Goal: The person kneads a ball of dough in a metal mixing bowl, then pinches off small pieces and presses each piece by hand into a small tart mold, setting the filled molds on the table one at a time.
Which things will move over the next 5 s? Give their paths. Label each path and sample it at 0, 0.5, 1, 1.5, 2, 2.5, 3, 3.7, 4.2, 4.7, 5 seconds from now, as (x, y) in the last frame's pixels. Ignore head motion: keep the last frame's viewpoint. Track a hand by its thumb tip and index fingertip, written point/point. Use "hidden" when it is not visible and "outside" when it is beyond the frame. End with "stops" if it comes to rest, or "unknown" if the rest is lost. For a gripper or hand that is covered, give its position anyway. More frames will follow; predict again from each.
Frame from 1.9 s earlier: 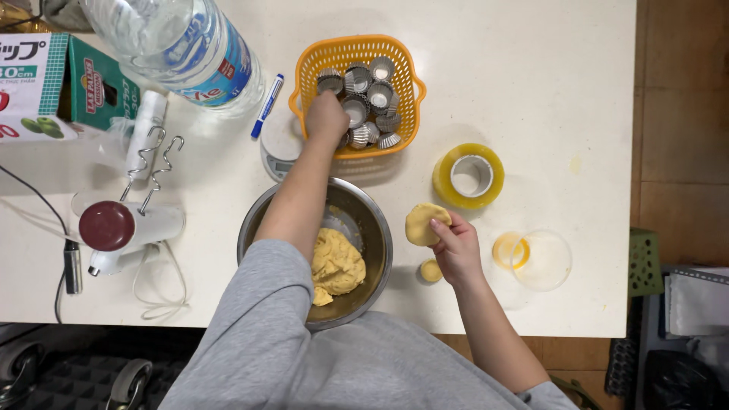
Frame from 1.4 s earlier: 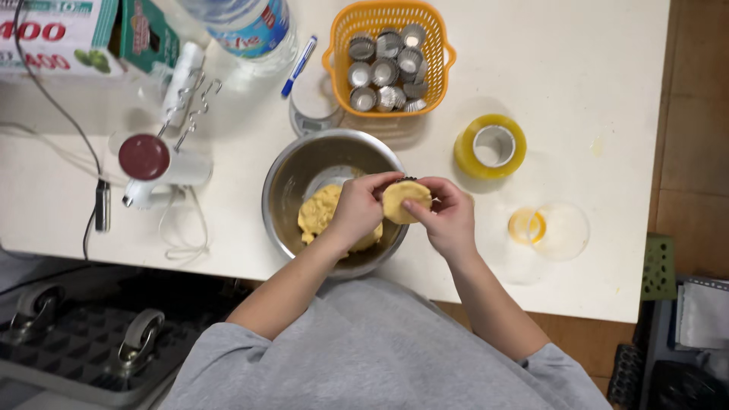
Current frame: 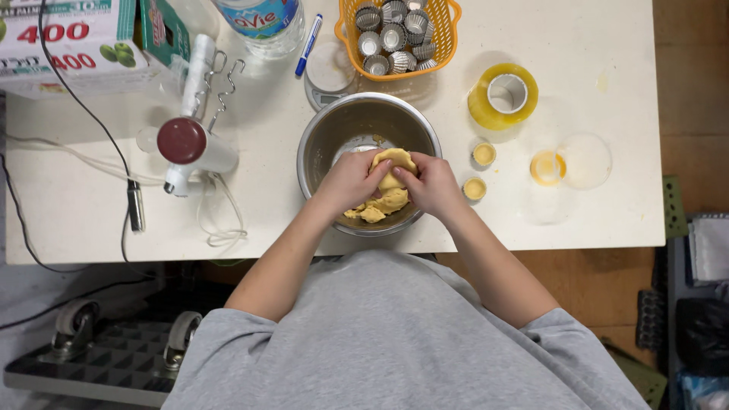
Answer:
flattened piece of yellow dough: (393, 166) (375, 175) (375, 177) (381, 181) (378, 188) (381, 186) (381, 179) (382, 184) (380, 184) (385, 190) (387, 197)
left hand: (388, 164)/(393, 162) (370, 168)/(373, 164) (370, 175)/(370, 168) (377, 181)/(380, 178) (370, 184)/(371, 180) (377, 182)/(373, 178) (381, 179)/(377, 167) (380, 181)/(385, 165) (371, 162)/(381, 164) (378, 181)/(378, 166) (377, 167)/(377, 166)
right hand: (396, 170)/(395, 169) (380, 177)/(380, 166) (378, 178)/(375, 179) (387, 184)/(386, 180) (378, 190)/(381, 180) (379, 186)/(374, 188) (386, 184)/(383, 193) (385, 183)/(381, 178) (385, 181)/(378, 174) (387, 189)/(389, 182) (388, 190)/(382, 183)

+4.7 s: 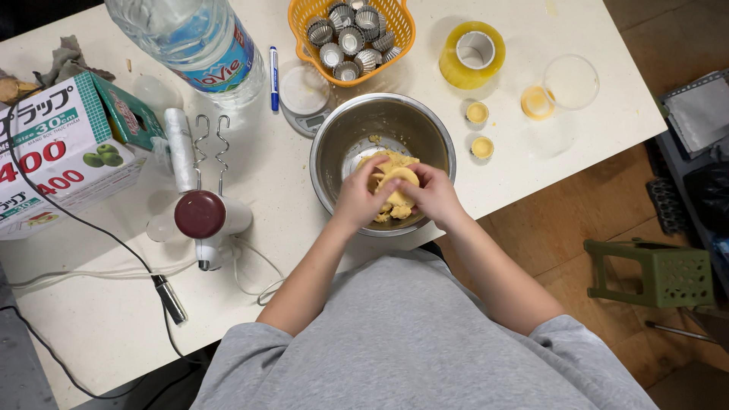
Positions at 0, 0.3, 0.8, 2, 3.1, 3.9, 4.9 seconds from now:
small fluted metal tart mold: hidden (401, 192) hidden (402, 183) (393, 177) stops
left hand: (392, 178)/(384, 165) (383, 166)/(380, 166) (395, 174)/(392, 175) (400, 180)/(404, 171) (389, 174)/(388, 167) stops

